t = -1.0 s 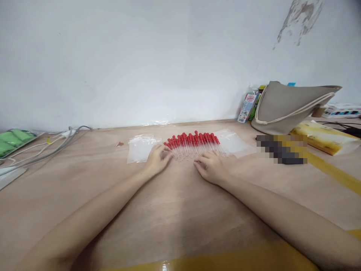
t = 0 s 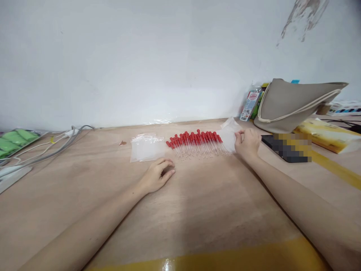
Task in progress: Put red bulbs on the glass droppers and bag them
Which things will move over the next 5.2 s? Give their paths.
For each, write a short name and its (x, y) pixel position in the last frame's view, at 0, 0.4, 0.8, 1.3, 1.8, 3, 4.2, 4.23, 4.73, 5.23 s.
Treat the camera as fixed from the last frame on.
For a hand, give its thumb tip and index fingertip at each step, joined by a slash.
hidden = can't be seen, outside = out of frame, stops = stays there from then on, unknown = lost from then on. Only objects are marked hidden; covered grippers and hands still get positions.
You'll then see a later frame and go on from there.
glass dropper with red bulb: hidden hidden hidden hidden hidden (166, 141) (187, 176) (188, 176) stops
clear zip bag: (231, 134) (189, 175) (190, 176) (193, 175) (191, 172) stops
left hand: (173, 171)/(176, 168) (171, 173)/(175, 169) (174, 176)/(175, 176) (178, 185)/(190, 174) (176, 183)/(186, 178) (159, 127)/(160, 130) (174, 177)/(174, 174) (175, 177)/(174, 174) (176, 176)/(172, 175) (164, 155)/(162, 155)
right hand: (236, 135)/(236, 135) (197, 175)/(196, 177) (197, 176)/(188, 170) (196, 179)/(188, 168) (200, 184)/(193, 162) (199, 183)/(192, 164) (199, 182)/(191, 165) (199, 183)/(191, 165) (208, 182)/(199, 163) (207, 182)/(198, 164)

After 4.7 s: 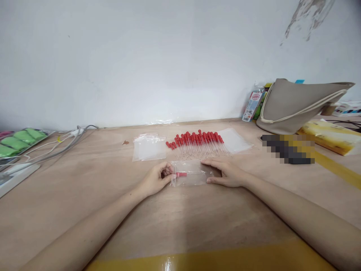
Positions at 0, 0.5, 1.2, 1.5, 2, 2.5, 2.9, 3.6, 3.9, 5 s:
glass dropper with red bulb: (175, 151) (175, 151) (161, 145) (149, 160) (176, 169) (188, 171) (193, 171) stops
glass dropper with red bulb: hidden hidden hidden (179, 152) (179, 152) (179, 152) (179, 152) (178, 151) (154, 149) (177, 165)
left hand: (177, 175)/(173, 174) (166, 154)/(164, 154) (149, 130)/(150, 129) (139, 154)/(136, 153) (169, 169)/(164, 166) (178, 172)/(180, 169) (175, 176)/(177, 164) (171, 133)/(170, 135) (146, 139)/(143, 138) (171, 167)/(165, 163)

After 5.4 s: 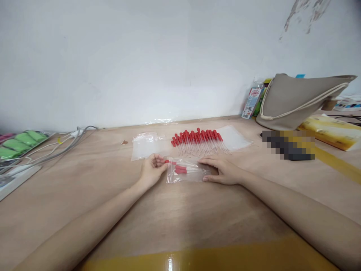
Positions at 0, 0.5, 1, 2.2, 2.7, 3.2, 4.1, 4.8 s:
glass dropper with red bulb: (178, 165) (181, 166) (183, 166) (189, 172) stops
glass dropper with red bulb: hidden hidden hidden (178, 147) (178, 147) (177, 146) (160, 162) (181, 170)
left hand: (170, 164)/(163, 160) (173, 165)/(168, 165) (175, 172)/(178, 166) (173, 176)/(177, 169) (167, 153)/(165, 150) (176, 137)/(173, 138) (152, 157)/(147, 156) (170, 168)/(168, 167)

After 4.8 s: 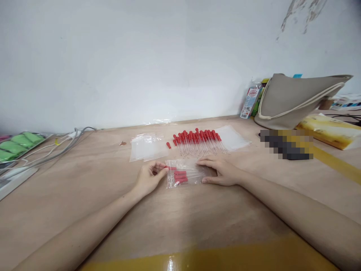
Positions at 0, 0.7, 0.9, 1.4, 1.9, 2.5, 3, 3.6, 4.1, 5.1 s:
glass dropper with red bulb: (180, 170) (188, 170) (188, 170) (188, 170) (188, 170) (188, 170) (188, 170) (188, 170) (188, 170) (184, 169)
glass dropper with red bulb: (173, 153) (173, 153) (173, 153) (166, 146) (149, 161) (170, 166) (176, 166) (182, 166) stops
left hand: (169, 169)/(167, 168) (169, 170)/(167, 168) (165, 153)/(163, 150) (164, 136)/(163, 137) (141, 157)/(138, 156) (163, 167)/(158, 166) (169, 167)/(165, 165) (173, 163)/(169, 166) (172, 164)/(168, 170) (168, 163)/(161, 169)

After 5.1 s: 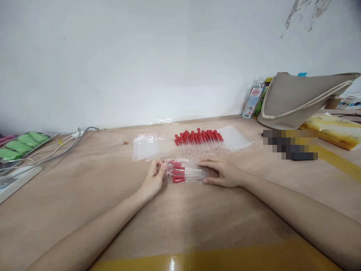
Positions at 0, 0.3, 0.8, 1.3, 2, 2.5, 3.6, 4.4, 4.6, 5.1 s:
glass dropper with red bulb: (187, 180) (187, 181) (187, 181) (186, 181) (189, 189) (167, 156) hidden hidden hidden hidden
clear zip bag: (188, 172) (188, 173) (187, 173) (185, 174) (183, 181) (163, 151) (166, 148) stops
glass dropper with red bulb: (186, 176) (186, 178) (186, 178) (185, 177) (187, 185) (165, 154) hidden hidden hidden hidden
glass dropper with red bulb: (186, 173) (186, 175) (186, 175) (185, 174) (185, 181) (163, 152) hidden hidden hidden hidden
glass dropper with red bulb: (186, 169) (186, 172) (186, 171) (185, 170) (184, 178) (161, 150) hidden hidden hidden hidden
glass dropper with red bulb: (184, 166) (184, 169) (185, 168) (185, 167) (182, 175) (159, 147) hidden hidden hidden hidden
clear zip bag: hidden hidden hidden hidden hidden (234, 138) (232, 138) (182, 179) (180, 190) (184, 189)
left hand: (169, 163)/(163, 169) (169, 163)/(163, 170) (167, 164)/(164, 163) (168, 163)/(166, 161) (177, 176)/(170, 173) (155, 154)/(144, 155) (157, 152)/(158, 152) (167, 156)/(168, 156) (179, 175)/(179, 161) (185, 180)/(181, 180)
right hand: (206, 183)/(197, 165) (206, 183)/(197, 166) (206, 184)/(197, 166) (204, 190)/(193, 176) (204, 186)/(193, 175) (206, 165)/(202, 160) (230, 144)/(235, 145) (197, 184)/(201, 183) (200, 188)/(197, 195) (191, 191)/(191, 178)

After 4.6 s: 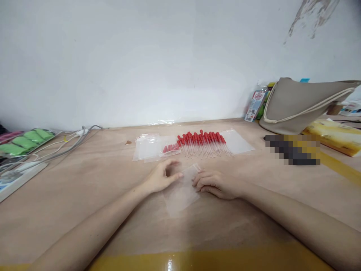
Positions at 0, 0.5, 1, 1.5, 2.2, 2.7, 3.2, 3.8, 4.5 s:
clear zip bag: (183, 189) (187, 189) (199, 181) (199, 181) (199, 178) stops
glass dropper with red bulb: hidden hidden hidden hidden (182, 145) (181, 145) (179, 140) (159, 169) (164, 166)
left hand: (182, 175)/(181, 161) (187, 180)/(184, 180) (177, 173)/(178, 173) (181, 192)/(191, 184) (177, 183)/(185, 184) (178, 134)/(176, 136) (176, 130)/(176, 133) (155, 155)/(152, 154) (157, 159)/(152, 155)
right hand: (202, 188)/(199, 195) (193, 191)/(193, 179) (205, 177)/(197, 173) (202, 191)/(193, 173) (207, 189)/(198, 164) (207, 185)/(200, 163) stops

